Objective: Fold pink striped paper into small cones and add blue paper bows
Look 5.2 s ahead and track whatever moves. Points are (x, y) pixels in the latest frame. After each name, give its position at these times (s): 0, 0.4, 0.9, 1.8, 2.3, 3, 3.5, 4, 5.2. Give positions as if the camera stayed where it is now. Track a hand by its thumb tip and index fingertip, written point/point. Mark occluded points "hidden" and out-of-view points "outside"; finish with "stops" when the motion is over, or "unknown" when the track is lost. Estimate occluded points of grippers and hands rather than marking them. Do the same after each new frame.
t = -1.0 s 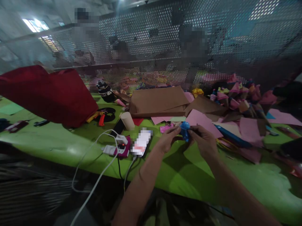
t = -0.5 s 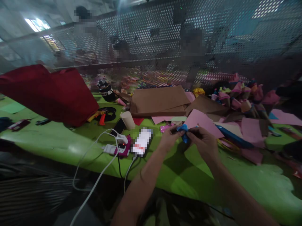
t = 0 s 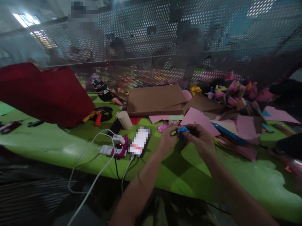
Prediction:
blue ribbon bow: (182, 132) (183, 133) (183, 132) (182, 136) (180, 137) (179, 140) (179, 136) (163, 122) (179, 121)
left hand: (180, 134)/(184, 130) (181, 133)/(185, 132) (182, 132)/(179, 129) (182, 128)/(181, 130) (181, 129)/(180, 131) (184, 128)/(179, 133) (180, 126)/(178, 130) (161, 118)/(161, 119) (178, 127)/(175, 117)
right hand: (182, 132)/(184, 128) (184, 131)/(187, 131) (183, 132)/(184, 130) (184, 131)/(185, 128) (183, 132)/(184, 129) (183, 132)/(183, 132) (184, 131)/(188, 131) (194, 125)/(191, 126) (182, 121)/(183, 121)

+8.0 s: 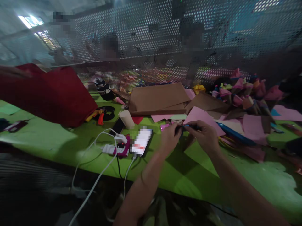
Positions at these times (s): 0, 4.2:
blue ribbon bow: (184, 127) (162, 127)
small paper cone: (188, 141) (204, 145)
left hand: (180, 129)/(182, 129) (169, 134)/(178, 121)
right hand: (184, 125)/(185, 126) (168, 137)/(169, 116)

